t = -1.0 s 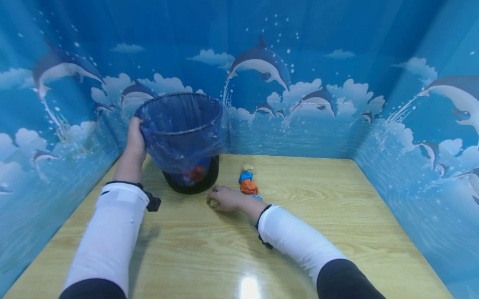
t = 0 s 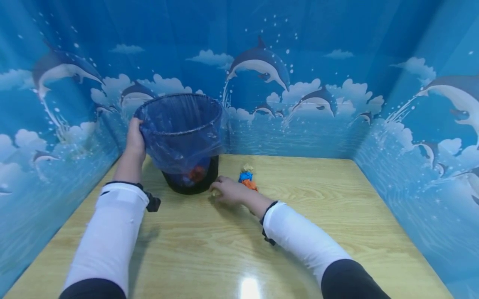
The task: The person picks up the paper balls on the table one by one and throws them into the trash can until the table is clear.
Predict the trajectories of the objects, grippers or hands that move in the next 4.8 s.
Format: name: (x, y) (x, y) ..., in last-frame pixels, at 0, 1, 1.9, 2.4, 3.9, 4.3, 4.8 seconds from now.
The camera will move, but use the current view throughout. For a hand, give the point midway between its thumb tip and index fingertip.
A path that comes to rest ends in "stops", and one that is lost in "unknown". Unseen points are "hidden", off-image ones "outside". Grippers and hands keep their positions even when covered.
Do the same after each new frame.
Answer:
yellow paper ball: (216, 193) (233, 155) (238, 123) (229, 109) (191, 109) hidden hidden
right hand: (211, 196) (226, 158) (231, 124) (221, 108) (181, 108) (179, 103) (186, 97)

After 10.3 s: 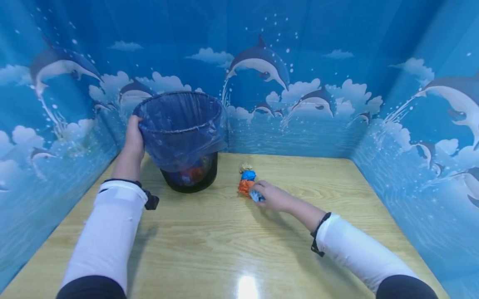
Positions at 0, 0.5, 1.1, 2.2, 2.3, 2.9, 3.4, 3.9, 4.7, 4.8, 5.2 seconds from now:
light blue patterned paper ball: (256, 195) (256, 187) (254, 160) (247, 107) (244, 104) (216, 91) (200, 91) (195, 119) hidden hidden hidden
right hand: (251, 198) (250, 188) (248, 162) (238, 106) (235, 102) (208, 89) (190, 88) (184, 94) unknown

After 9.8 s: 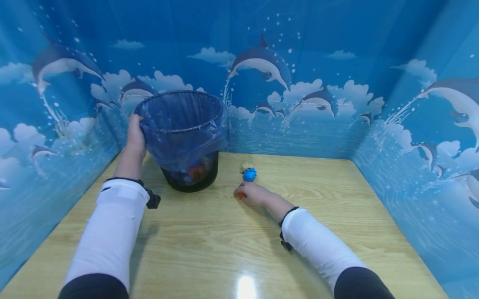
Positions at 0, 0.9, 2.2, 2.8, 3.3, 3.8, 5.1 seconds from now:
orange paper ball: (242, 194) (243, 189) (245, 130) (232, 106) (210, 96) (200, 97) hidden
right hand: (237, 197) (237, 191) (236, 129) (223, 103) (201, 93) (190, 95) (210, 100)

